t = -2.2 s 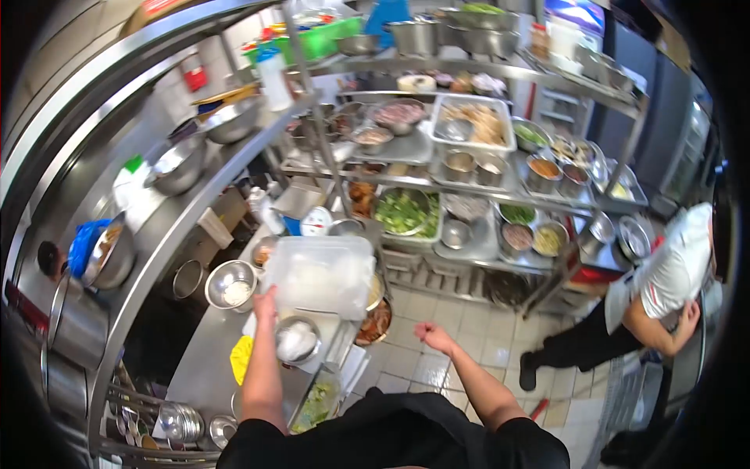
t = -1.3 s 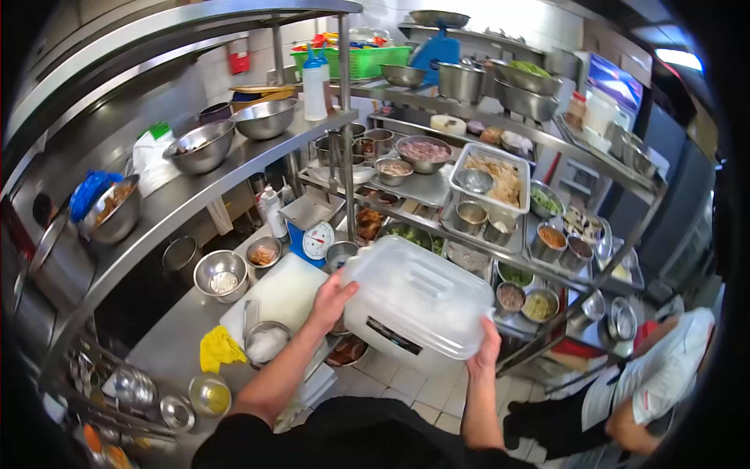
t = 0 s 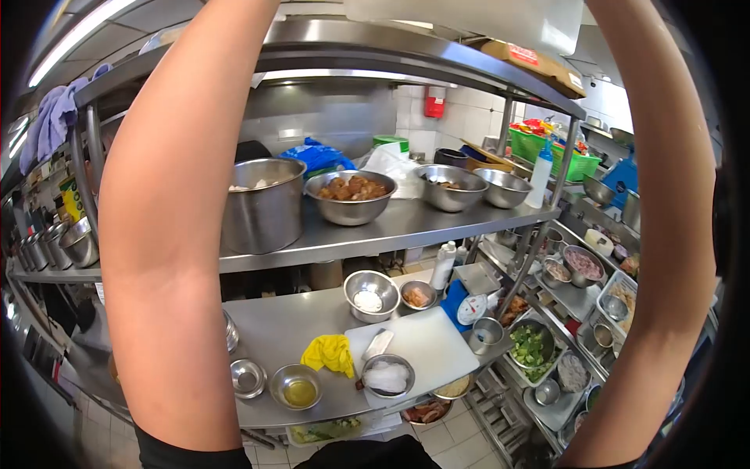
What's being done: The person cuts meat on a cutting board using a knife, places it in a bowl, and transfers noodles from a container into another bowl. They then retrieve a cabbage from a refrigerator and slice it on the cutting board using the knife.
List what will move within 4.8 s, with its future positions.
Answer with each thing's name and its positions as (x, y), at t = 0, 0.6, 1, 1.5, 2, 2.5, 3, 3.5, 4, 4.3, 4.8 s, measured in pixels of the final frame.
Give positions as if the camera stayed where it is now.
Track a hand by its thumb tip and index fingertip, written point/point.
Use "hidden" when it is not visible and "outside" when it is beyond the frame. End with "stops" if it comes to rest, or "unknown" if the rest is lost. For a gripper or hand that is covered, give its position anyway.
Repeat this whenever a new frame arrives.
steel bowl of white noodles: (388, 375) (388, 375) (388, 375) (385, 377) (290, 418) (172, 438) (89, 379) (96, 345) (103, 329) stops

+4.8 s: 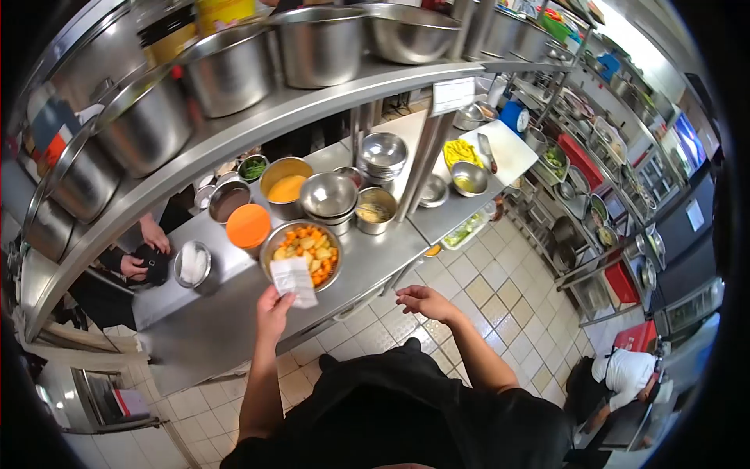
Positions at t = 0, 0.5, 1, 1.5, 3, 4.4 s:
white paper order ticket: (293, 281) (429, 118) (424, 105) stops
small steel bowl of yellow liquid: (469, 179) (469, 179) (469, 179) (469, 179) (407, 138) hidden
left hand: (290, 293)/(289, 281) (423, 135)/(420, 134) (416, 107)/(412, 107) (459, 203)/(458, 205) (411, 151)/(407, 157) (538, 261)/(538, 263)
right hand: (403, 300)/(400, 297) (506, 396)/(510, 393) (515, 325)/(512, 328) (532, 295)/(531, 291) (545, 259)/(545, 261) (541, 339)/(539, 342)

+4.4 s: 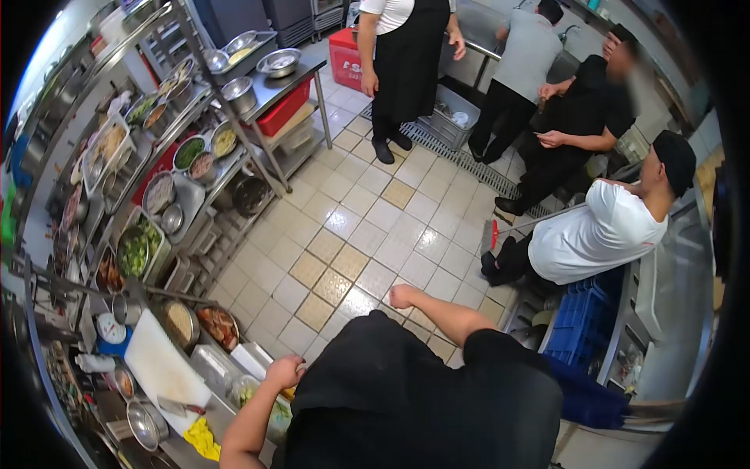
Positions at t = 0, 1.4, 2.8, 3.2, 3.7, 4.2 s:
left hand: (303, 370)/(302, 362) (289, 311)/(287, 314) (292, 395)/(298, 397) (300, 402)/(307, 407) (273, 379)/(279, 380) (388, 351)/(395, 351)
right hand: (393, 303)/(395, 301) (426, 269)/(427, 267) (341, 267)/(348, 265) (294, 256)/(293, 251) (271, 250)/(273, 252) (249, 272)/(249, 274)

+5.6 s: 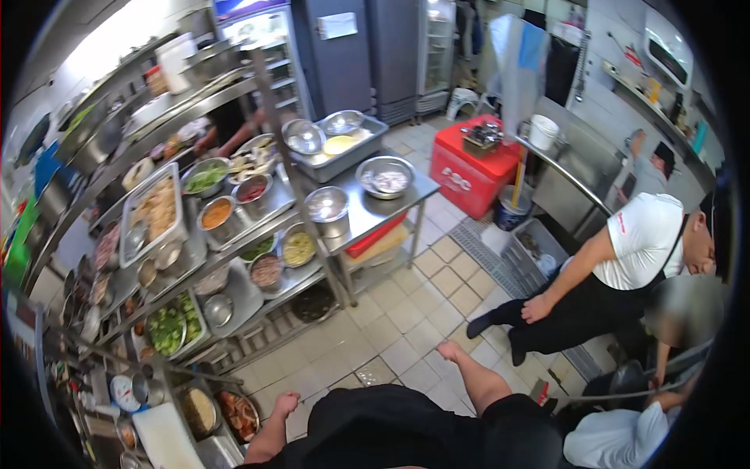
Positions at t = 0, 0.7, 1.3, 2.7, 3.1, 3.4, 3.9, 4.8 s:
glass refrigerator door: (437, 49) (437, 49) (437, 49) (437, 49) (437, 49) (437, 49) (437, 49) (456, 29)
left hand: (299, 398)/(302, 400) (398, 285)/(394, 288) (440, 168)/(438, 171) (382, 131)/(382, 130) (387, 118)/(386, 121) (379, 96)/(379, 97) (398, 96)/(397, 99) (423, 74)/(423, 77)
right hand: (433, 350)/(440, 354) (474, 335)/(478, 341) (508, 259)/(509, 263) (454, 122)/(454, 125) (446, 102)/(448, 105) (435, 92)/(438, 93) (438, 44)/(438, 40) (448, 23)/(452, 21)

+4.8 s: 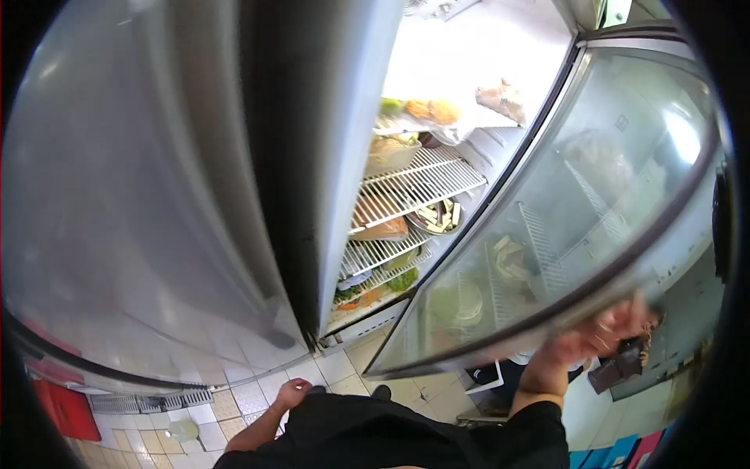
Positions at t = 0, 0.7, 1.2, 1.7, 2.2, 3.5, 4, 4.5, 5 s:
glass refrigerator door: (562, 223) (572, 237) (573, 229) (569, 223) (572, 219) (480, 266) hidden hidden hidden
pale green cabbage piece: hidden (487, 140) (487, 140) (469, 155) (448, 174) outside (139, 444) hidden hidden
left hand: (311, 385)/(310, 385) (443, 136)/(426, 116) (419, 126)/(403, 107) (376, 83)/(367, 81) (410, 175)/(406, 160) outside/(155, 439) (169, 446)/(134, 439) outside unknown
right hand: (577, 322)/(618, 297) (650, 316)/(655, 304) (649, 312)/(645, 315) (646, 325)/(652, 306) (648, 310)/(649, 304) (391, 455)/(389, 434) (137, 410)/(143, 426) (127, 468)/outside unknown

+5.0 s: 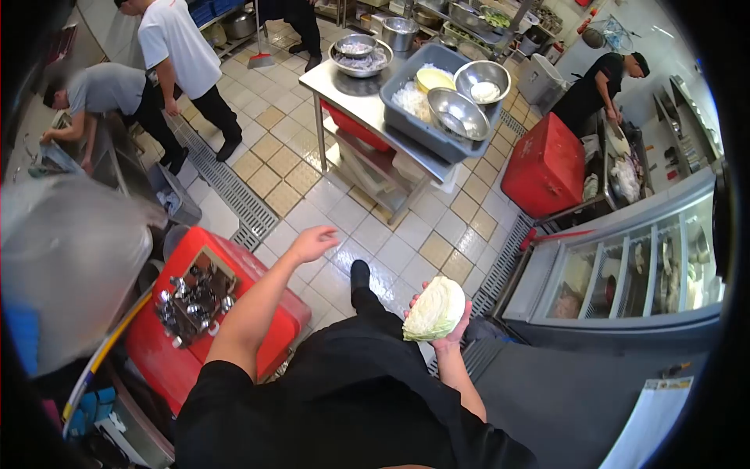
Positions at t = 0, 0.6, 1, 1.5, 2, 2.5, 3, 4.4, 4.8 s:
pale green cabbage piece: (435, 310) (333, 103) (301, 55) (316, 29) (346, 28) (380, 10) outside outside outside
left hand: (334, 244)/(332, 232) (257, 229)/(258, 231) (233, 114)/(229, 121) (267, 53)/(264, 56) (284, 42)/(283, 46) (330, 9)/(329, 11) outside outside outside
right hand: (474, 301)/(429, 283) (346, 76)/(323, 84) (315, 35)/(297, 40) (330, 19)/(321, 20) (355, 20)/(350, 22) (370, 29)/(366, 30) outside outside outside

